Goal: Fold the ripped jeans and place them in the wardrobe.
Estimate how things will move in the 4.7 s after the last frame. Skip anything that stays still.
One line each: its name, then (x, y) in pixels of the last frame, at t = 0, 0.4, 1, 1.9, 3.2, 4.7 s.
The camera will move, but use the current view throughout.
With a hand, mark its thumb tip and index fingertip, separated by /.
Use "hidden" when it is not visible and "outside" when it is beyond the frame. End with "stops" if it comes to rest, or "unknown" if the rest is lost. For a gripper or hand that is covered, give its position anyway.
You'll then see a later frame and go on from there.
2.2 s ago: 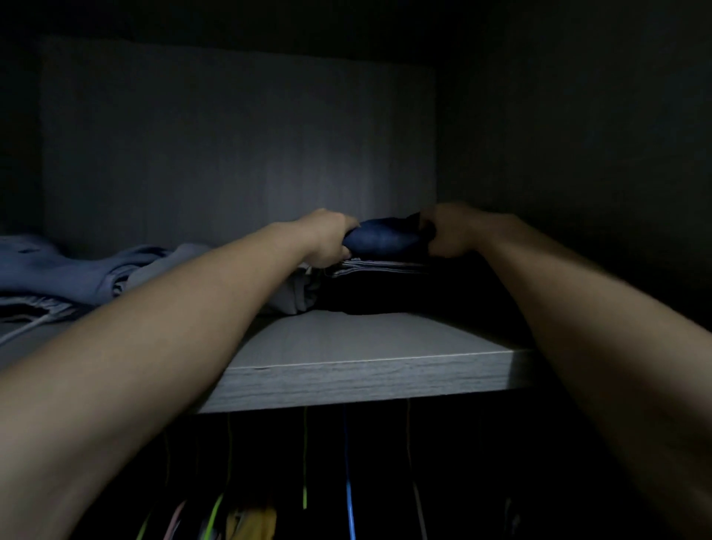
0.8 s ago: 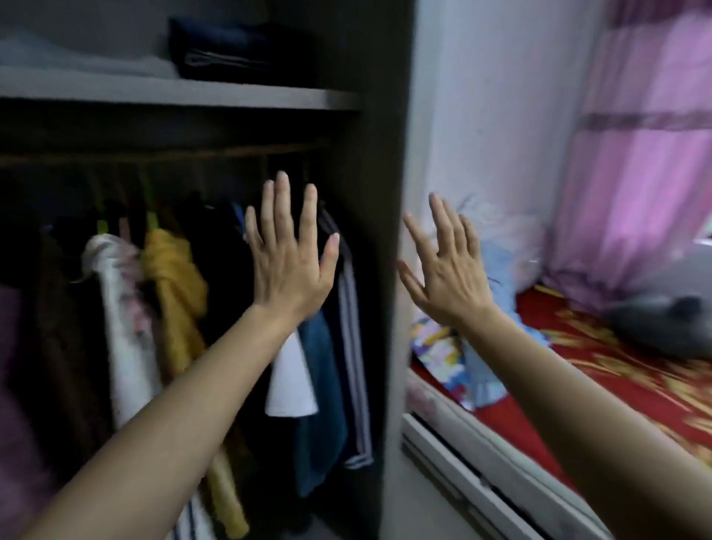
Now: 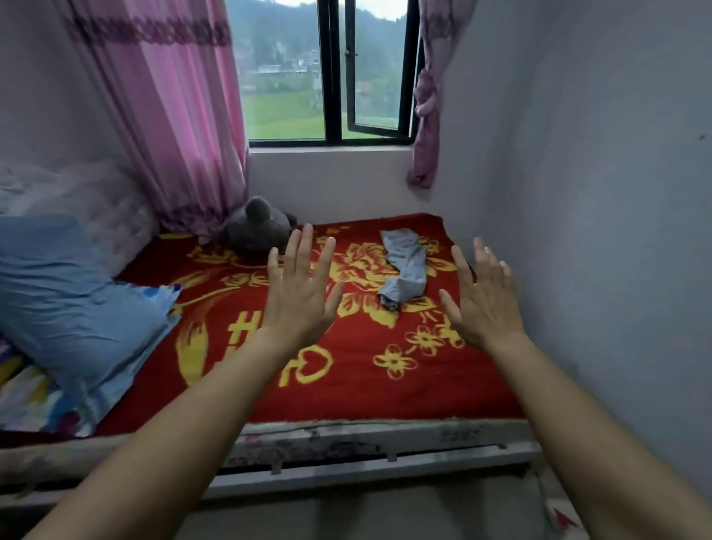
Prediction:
light blue ripped jeans: (409, 265) (409, 265) (409, 265) (408, 289) (378, 340) (384, 337)
left hand: (341, 280)/(326, 240) (354, 261)/(343, 241) (372, 291)/(363, 279) (373, 328)/(366, 320) (353, 369)/(361, 368) (393, 296)/(396, 282)
right hand: (443, 293)/(461, 249) (420, 273)/(431, 246) (407, 290)/(415, 276) (397, 309)/(395, 304) (403, 338)/(409, 346) (418, 305)/(411, 297)

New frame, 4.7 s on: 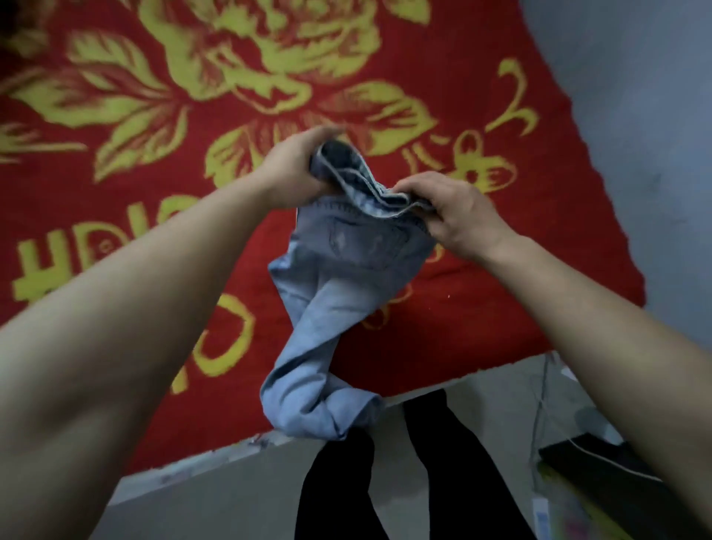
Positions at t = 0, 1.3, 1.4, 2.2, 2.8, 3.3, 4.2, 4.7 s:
light blue ripped jeans: (339, 284) hidden hidden hidden (305, 371) (317, 282) hidden (298, 282)

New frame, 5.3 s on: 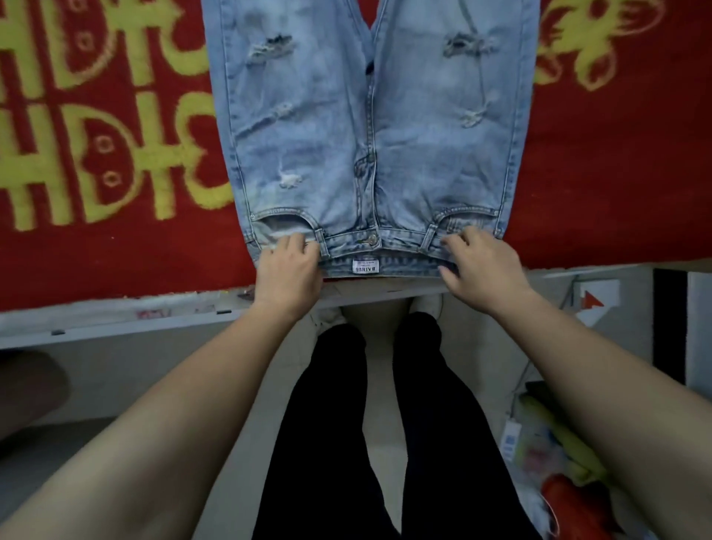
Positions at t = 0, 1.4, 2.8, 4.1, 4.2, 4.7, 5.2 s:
light blue ripped jeans: (373, 117) (369, 138) (376, 115) (270, 100) (280, 105) (287, 95) (295, 81)
left hand: (311, 272)/(305, 258) (329, 268)/(331, 260) (476, 242)/(465, 245) (249, 214)/(238, 239) (255, 217)/(242, 239) (258, 217)/(234, 230) (275, 36)/(244, 4)
right hand: (445, 270)/(452, 247) (437, 271)/(443, 258) (509, 117)/(505, 118) (274, 106)/(275, 80) (292, 134)/(297, 94) (294, 140)/(307, 116) outside

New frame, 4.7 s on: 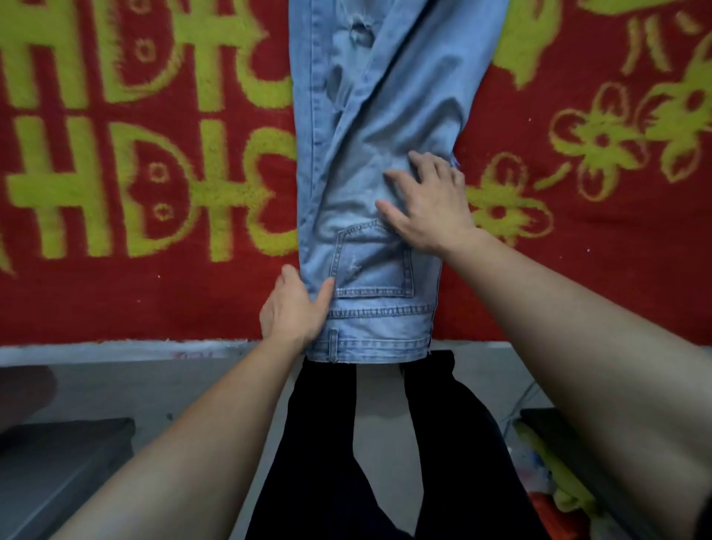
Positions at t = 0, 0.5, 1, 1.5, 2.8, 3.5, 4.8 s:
light blue ripped jeans: (378, 150) (385, 133) (395, 75) (386, 45) (369, 5) (363, 14) (375, 128)
left hand: (328, 273)/(298, 281) (381, 90)/(342, 40) (379, 75)/(345, 43) (314, 21)/(313, 41) outside outside (323, 188)/(288, 163)
right hand: (380, 200)/(391, 172) (441, 37)/(445, 29) outside outside outside outside (417, 196)/(456, 157)

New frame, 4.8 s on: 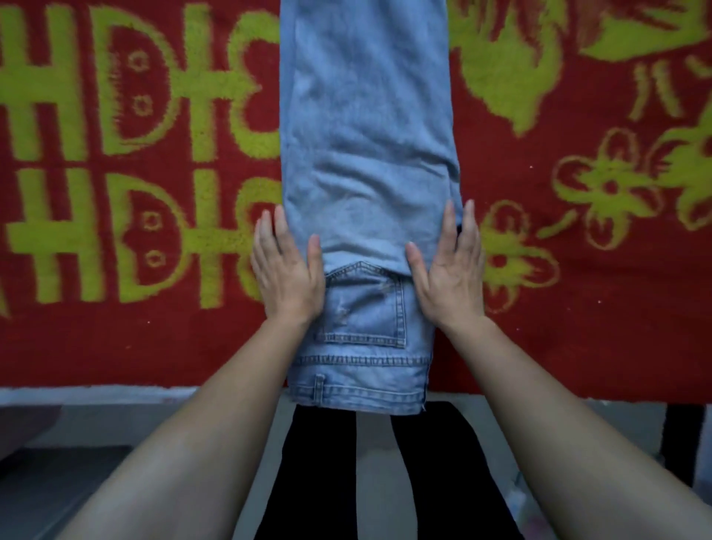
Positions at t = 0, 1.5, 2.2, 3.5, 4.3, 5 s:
light blue ripped jeans: (367, 178) outside outside (365, 212) (367, 216) (370, 238)
left hand: (314, 239)/(280, 212) outside outside (305, 176)/(305, 197) (332, 373)/(338, 305) (311, 405)/(350, 366)
right hand: (412, 247)/(453, 207) outside outside/(511, 535) (419, 200)/(432, 160) (412, 367)/(400, 296) (430, 400)/(421, 370)

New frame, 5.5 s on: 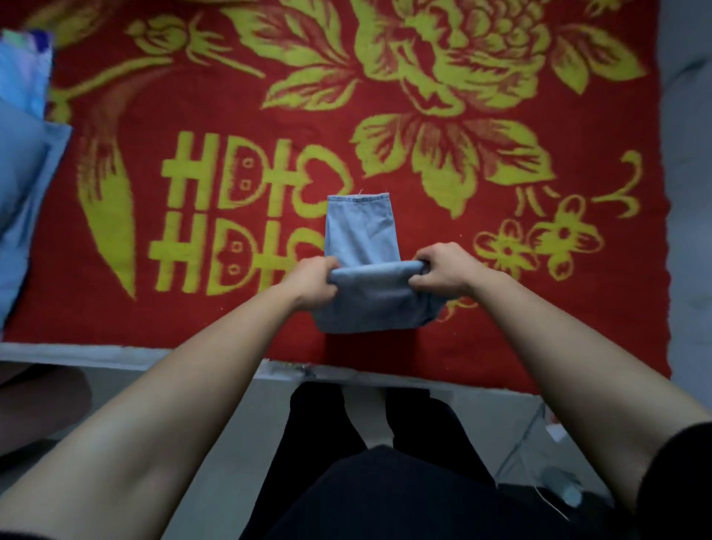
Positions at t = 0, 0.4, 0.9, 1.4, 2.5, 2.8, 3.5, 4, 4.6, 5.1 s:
light blue ripped jeans: (369, 278) (366, 252) (361, 246) (360, 241) (354, 247) (350, 247) (337, 255) (308, 235) outside hidden
left hand: (330, 287)/(334, 284) (324, 209)/(325, 202) (342, 225)/(336, 204) (352, 265)/(341, 241) (333, 300)/(308, 264) (320, 274)/(295, 299) (319, 288)/(296, 297) (284, 264)/(264, 250) outside unknown
right hand: (414, 281)/(428, 280) (389, 198)/(390, 188) (371, 221)/(385, 194) (371, 267)/(385, 234) (374, 261)/(407, 256) (373, 225)/(386, 233) (360, 264)/(370, 270) (347, 231)/(368, 223) (101, 364)/(86, 310) unknown

